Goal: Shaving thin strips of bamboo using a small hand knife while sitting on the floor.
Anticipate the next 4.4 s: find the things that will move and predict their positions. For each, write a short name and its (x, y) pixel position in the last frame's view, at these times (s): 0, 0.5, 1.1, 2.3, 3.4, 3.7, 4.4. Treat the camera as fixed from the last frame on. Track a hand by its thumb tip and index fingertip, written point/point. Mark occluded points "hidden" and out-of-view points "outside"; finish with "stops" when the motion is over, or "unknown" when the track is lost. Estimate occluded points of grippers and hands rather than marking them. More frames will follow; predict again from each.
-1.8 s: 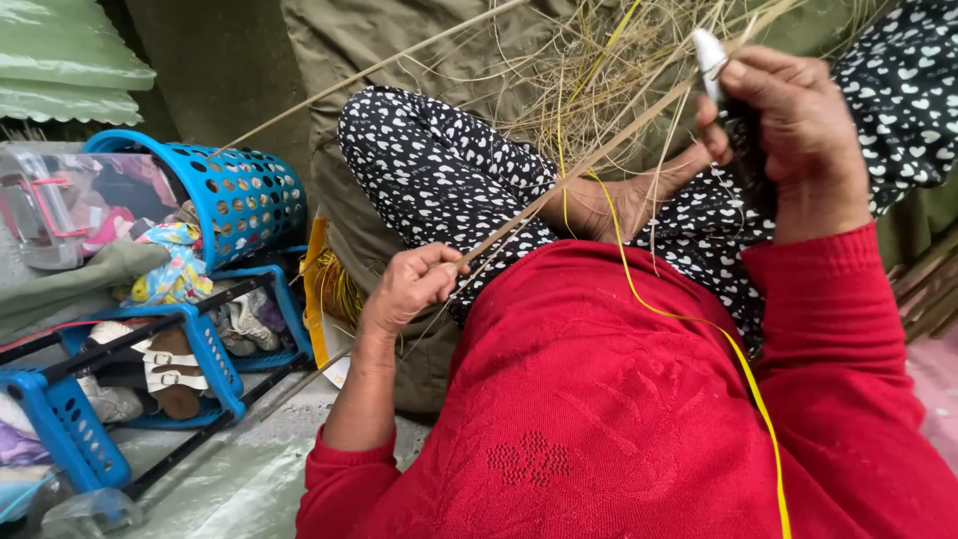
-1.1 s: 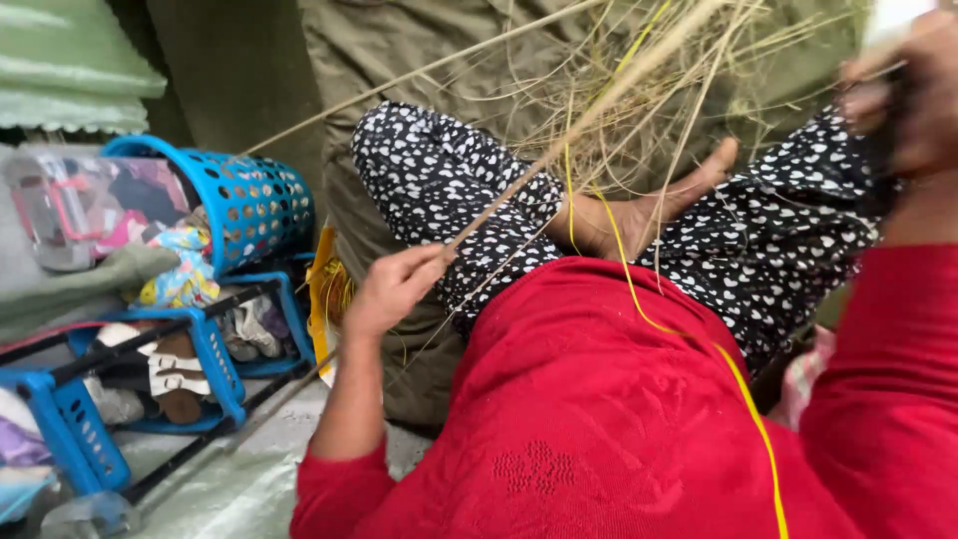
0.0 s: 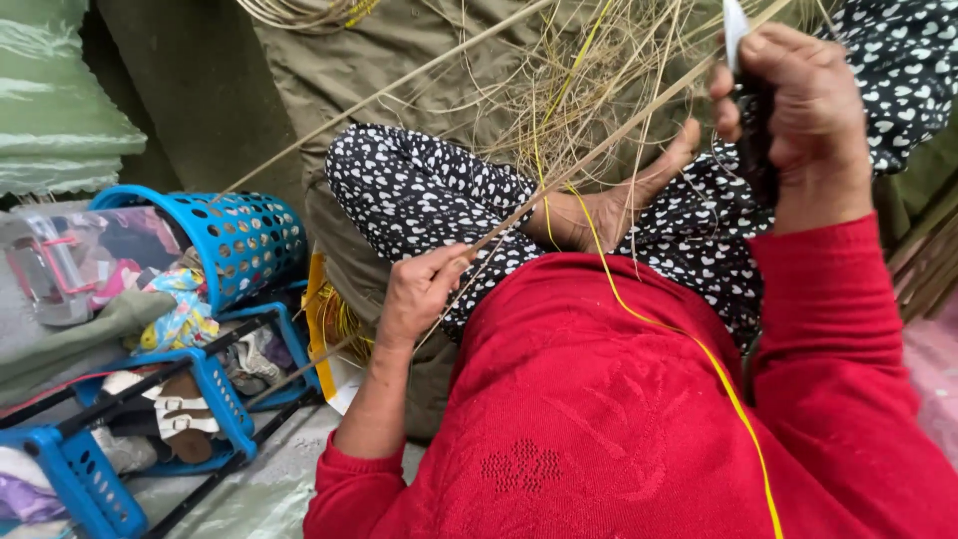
small knife with black handle: (750, 105) (660, 171) (578, 231) (675, 198) (892, 61) (818, 95) (659, 169)
long thin bamboo strip: (599, 151) (544, 138) (569, 155) (615, 182) (607, 154) (541, 119) (597, 153)
left hand: (462, 263)/(472, 249) (434, 245)/(446, 237) (521, 212)/(536, 203) (505, 264)/(523, 259) (452, 266)/(467, 266) (456, 225)/(468, 215) (500, 211)/(509, 193)

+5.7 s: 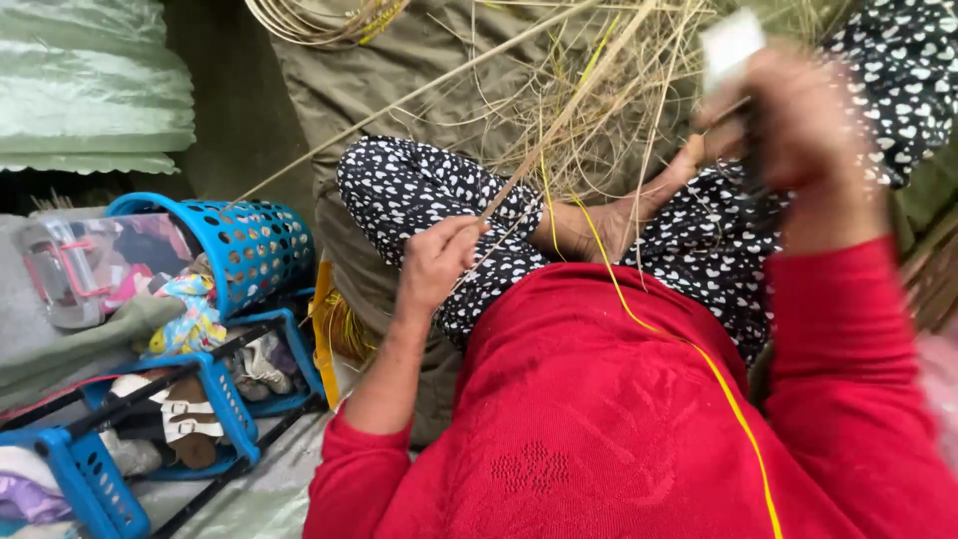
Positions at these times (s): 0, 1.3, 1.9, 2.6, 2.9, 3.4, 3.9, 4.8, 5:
small knife with black handle: (747, 112) (860, 102) (609, 205) (796, 114) (635, 159) (565, 252) (643, 193) (572, 241) (610, 198)
long thin bamboo strip: (546, 138) (515, 138) (575, 168) (530, 158) (555, 168) (553, 183) (580, 186) (561, 166) (559, 173)
left hand: (475, 232)/(485, 227) (435, 259)/(444, 247) (503, 247)/(516, 237) (464, 247)/(476, 237) (505, 227)/(520, 214) (507, 239)/(520, 225) (492, 277)/(509, 254) (508, 227)/(512, 207) (498, 236)/(503, 213)
right hand: (758, 58)/(736, 84) (886, 12)/(854, 33) (602, 170)/(586, 170) (813, 37)/(794, 17) (623, 105)/(610, 111) (553, 218)/(532, 202) (626, 164)/(605, 166) (550, 202)/(527, 193) (598, 163)/(577, 145)

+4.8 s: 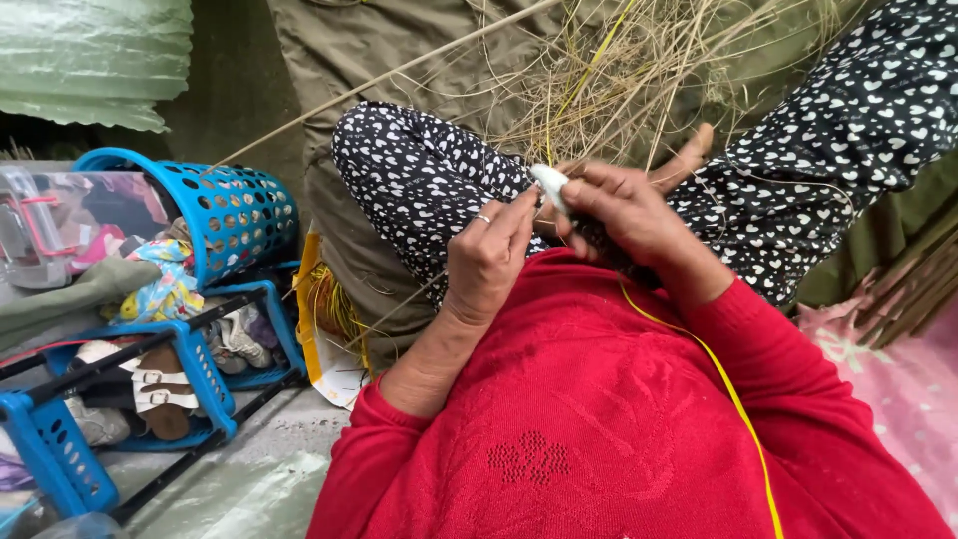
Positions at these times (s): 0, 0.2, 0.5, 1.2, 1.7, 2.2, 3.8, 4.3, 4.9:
small knife with black handle: (590, 229) (631, 187) (706, 142) (581, 231) (709, 130) (581, 245) (921, 137) (683, 174) (685, 139)
long thin bamboo strip: (584, 150) (580, 158) (583, 157) (580, 156) (596, 148) (582, 159) hidden (297, 163) (594, 136)
left hand: (523, 211)/(529, 190) (512, 220)/(519, 196) (475, 238)/(482, 219) (515, 232)/(525, 220) (479, 245)/(487, 232) (523, 231)/(532, 224) outside (396, 68)/(399, 81) (553, 163)/(566, 146)
right hand: (570, 188)/(546, 176) (621, 149)/(600, 130) (690, 89)/(668, 85) (567, 191)/(559, 202) (701, 68)/(699, 83) (563, 203)/(563, 220) outside (677, 121)/(651, 91) (685, 86)/(674, 91)

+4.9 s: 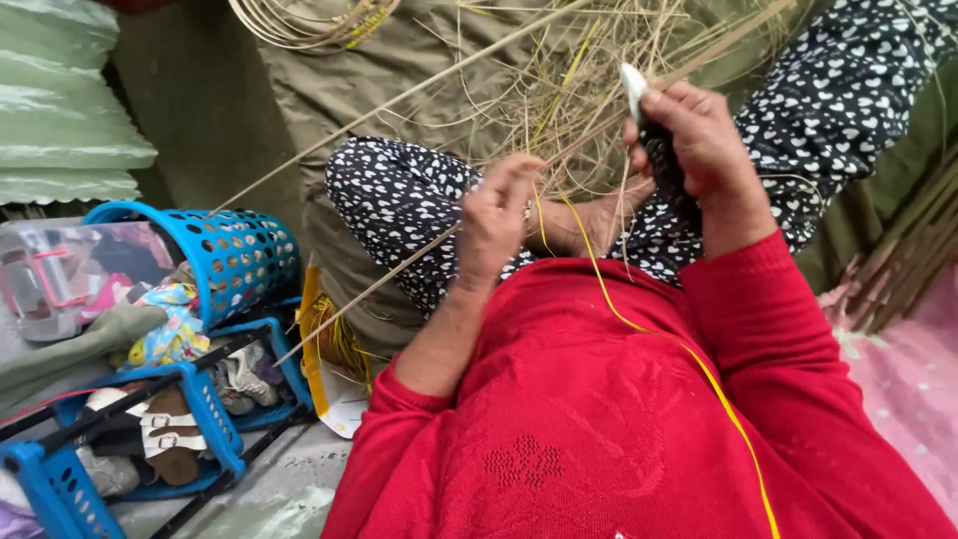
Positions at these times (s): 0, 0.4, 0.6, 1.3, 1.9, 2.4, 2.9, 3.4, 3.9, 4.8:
small knife with black handle: (657, 147) (632, 164) (604, 195) (827, 70) (560, 234) (668, 145) (824, 87) (570, 215) (688, 140) (624, 169)
long thin bamboo strip: (569, 150) (569, 153) (589, 141) (573, 165) (561, 153) (561, 180) (522, 152) (554, 153) (555, 173) (442, 136)
left hand: (531, 178)/(542, 161) (540, 187)/(548, 186) (547, 191)/(556, 195) (440, 282)/(451, 277) (500, 227)/(510, 204) (456, 293)/(473, 269) (432, 264)/(443, 254) (486, 231)/(489, 221) (420, 264)/(425, 253) (389, 244)/(397, 234)
right hand: (652, 97)/(643, 102) (604, 137)/(607, 128) (591, 159)/(592, 174) (810, 14)/(811, 19) (540, 208)/(513, 179) (647, 106)/(634, 108) outside/(812, 26) (550, 175)/(540, 175) (673, 84)/(664, 91) unknown

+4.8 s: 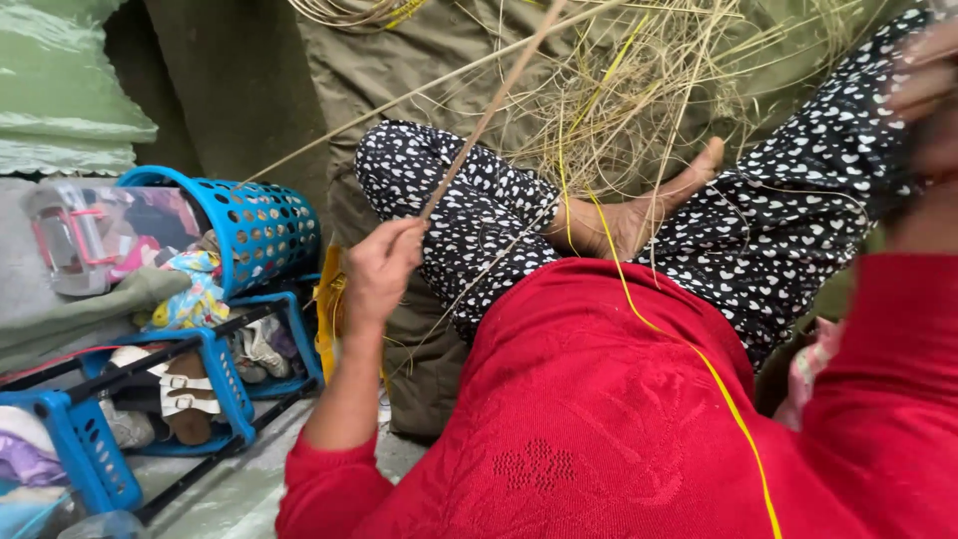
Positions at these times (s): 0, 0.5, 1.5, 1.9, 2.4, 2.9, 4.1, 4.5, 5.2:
small knife with black handle: (662, 176) (628, 188) (628, 170) (607, 196) (700, 163) (831, 77) (756, 111) (778, 68) (639, 179)
long thin bamboo strip: (479, 130) (623, 128) (568, 162) (602, 133) (613, 168) (635, 150) (691, 80) (662, 68) (648, 95)
left hand: (417, 234)/(425, 225) (511, 232)/(523, 225) (524, 214)/(537, 197) (520, 224)/(532, 209) (509, 256)/(529, 231) (477, 272)/(494, 252) (595, 216)/(614, 217) (583, 136)/(596, 91) (569, 175)/(583, 171)

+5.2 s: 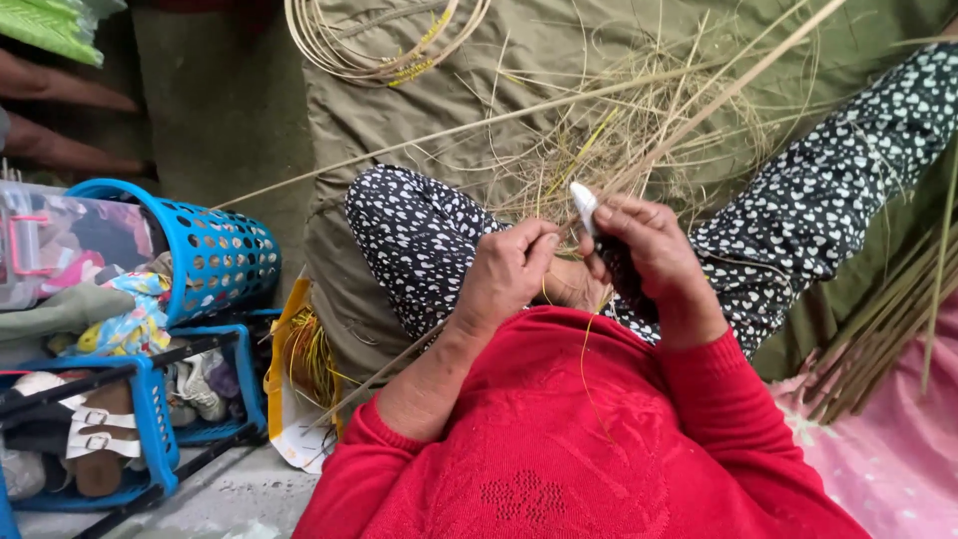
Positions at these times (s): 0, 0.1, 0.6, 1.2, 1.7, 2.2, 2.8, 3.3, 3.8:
small knife with black handle: (611, 249) (620, 253) (681, 201) (567, 291) (622, 255) (699, 202) (796, 176) hidden hidden
long thin bamboo strip: (621, 181) (620, 188) (603, 206) (570, 217) (580, 229) (581, 226) (487, 247) (433, 185) (490, 186)
long yellow strip: (587, 337) (587, 337) (587, 337) (511, 252) (533, 277) (620, 256) (620, 256) (709, 162) (713, 167)
left hand: (553, 240)/(565, 238) (542, 250)/(556, 247) (488, 297)/(502, 296) (520, 267)/(530, 253) (505, 293)/(516, 279) (441, 329)/(453, 313) (345, 338)/(353, 321) (357, 287)/(365, 272) (442, 254)/(450, 240)
right hand: (607, 210)/(595, 219) (612, 209)/(600, 214) (682, 152)/(668, 150) (557, 258)/(544, 238) (606, 221)/(600, 226) (691, 154)/(681, 157) (812, 105)/(811, 105) (718, 182)/(746, 191) (787, 163)/(778, 132)

